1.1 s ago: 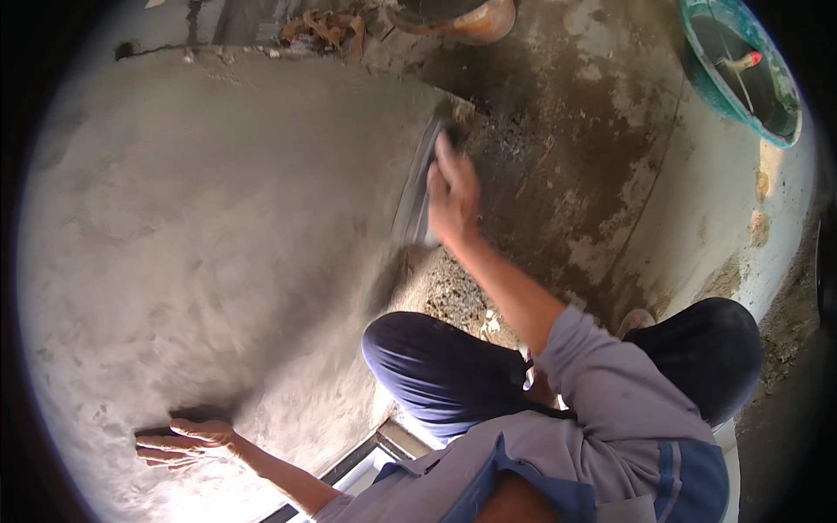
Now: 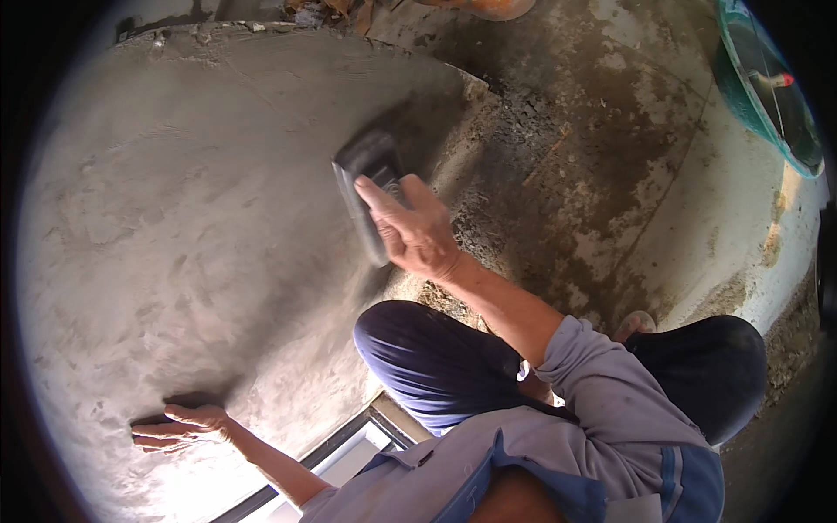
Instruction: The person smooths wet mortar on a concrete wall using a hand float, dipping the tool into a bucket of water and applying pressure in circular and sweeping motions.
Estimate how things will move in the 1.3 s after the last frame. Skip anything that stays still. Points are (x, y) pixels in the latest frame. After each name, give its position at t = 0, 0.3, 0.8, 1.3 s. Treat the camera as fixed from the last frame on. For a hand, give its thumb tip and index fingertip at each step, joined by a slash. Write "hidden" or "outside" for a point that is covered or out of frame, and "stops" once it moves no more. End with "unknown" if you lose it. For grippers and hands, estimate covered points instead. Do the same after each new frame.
dark rectangular hand float: (366, 194) (388, 207) hidden (791, 124)
left hand: (171, 403)/(134, 415) (170, 406)/(132, 417) (177, 386)/(136, 400) (174, 400)/(136, 412)
right hand: (378, 204)/(373, 164) (392, 218)/(382, 187) unknown

